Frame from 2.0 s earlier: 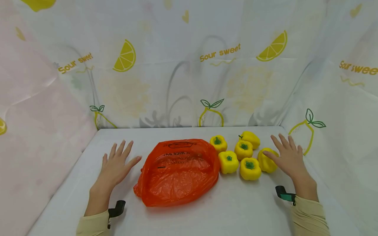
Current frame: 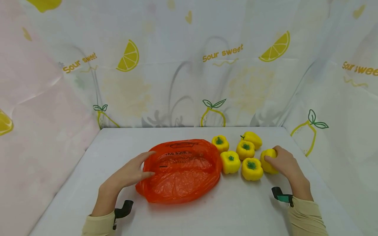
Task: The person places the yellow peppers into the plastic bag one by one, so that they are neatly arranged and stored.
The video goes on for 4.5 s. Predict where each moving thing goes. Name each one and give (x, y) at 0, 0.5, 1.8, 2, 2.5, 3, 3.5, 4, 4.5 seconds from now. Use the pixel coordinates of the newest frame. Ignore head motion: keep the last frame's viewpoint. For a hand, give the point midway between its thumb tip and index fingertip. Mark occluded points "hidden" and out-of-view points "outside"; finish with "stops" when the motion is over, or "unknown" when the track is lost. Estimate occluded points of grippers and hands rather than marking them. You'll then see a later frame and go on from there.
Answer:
yellow bell pepper: (270, 161) (266, 149) (221, 145) (211, 147) (188, 160) (181, 161) (171, 158) (167, 157) (168, 157)
right hand: (267, 155) (264, 146) (221, 148) (210, 150) (187, 162) (180, 162) (170, 160) (166, 160) (168, 157)

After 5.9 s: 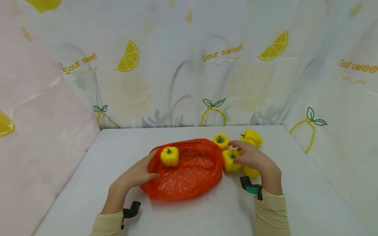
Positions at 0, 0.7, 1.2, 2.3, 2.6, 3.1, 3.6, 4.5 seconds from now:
yellow bell pepper: (232, 161) (229, 160) (229, 154) (203, 147) (193, 151) (187, 153) stops
right hand: (228, 153) (224, 159) (226, 152) (199, 146) (189, 150) (183, 152) (185, 151) (207, 137)

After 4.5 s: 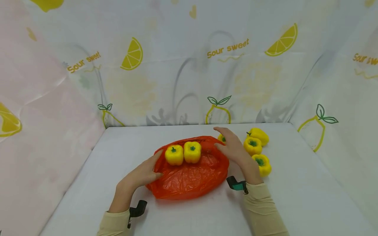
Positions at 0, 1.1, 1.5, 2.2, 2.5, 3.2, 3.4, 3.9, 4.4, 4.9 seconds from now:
yellow bell pepper: (223, 139) (225, 139) (225, 140) (231, 130) (224, 133) (210, 151) (209, 153) stops
right hand: (212, 136) (221, 139) (221, 141) (227, 130) (219, 133) (205, 149) (206, 154) (207, 155) (229, 143) (246, 144)

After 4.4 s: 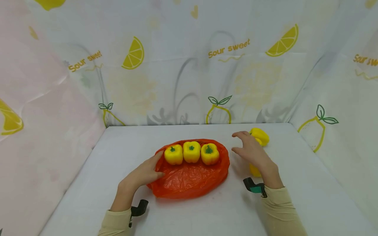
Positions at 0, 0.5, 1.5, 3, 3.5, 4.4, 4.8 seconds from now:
yellow bell pepper: (252, 146) (250, 147) (248, 147) (216, 145) (186, 169) (176, 178) (172, 173)
right hand: (229, 143) (247, 144) (244, 146) (211, 147) (182, 172) (172, 181) (170, 177)

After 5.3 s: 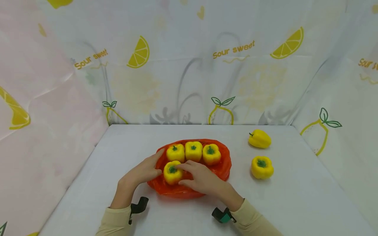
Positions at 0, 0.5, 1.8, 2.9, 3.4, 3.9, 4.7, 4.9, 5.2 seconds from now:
yellow bell pepper: (262, 167) (262, 167) (262, 167) (263, 167) (257, 162) (247, 155) (229, 151) (221, 155) (210, 162)
right hand: (173, 177) (183, 171) (238, 151) (256, 166) (250, 161) (242, 153) (223, 150) (216, 154) (205, 161)

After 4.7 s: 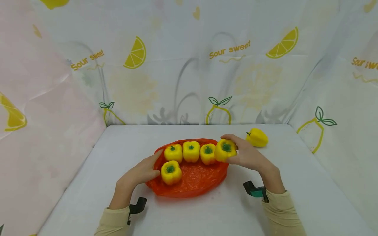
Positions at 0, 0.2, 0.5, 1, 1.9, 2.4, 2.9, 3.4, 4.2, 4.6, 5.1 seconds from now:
yellow bell pepper: (226, 150) (219, 155) (208, 162) (195, 171) (191, 170) stops
right hand: (220, 150) (214, 153) (202, 160) (190, 170) (189, 175) (195, 168) (214, 152) (230, 144) (247, 139) (251, 137) (251, 143)

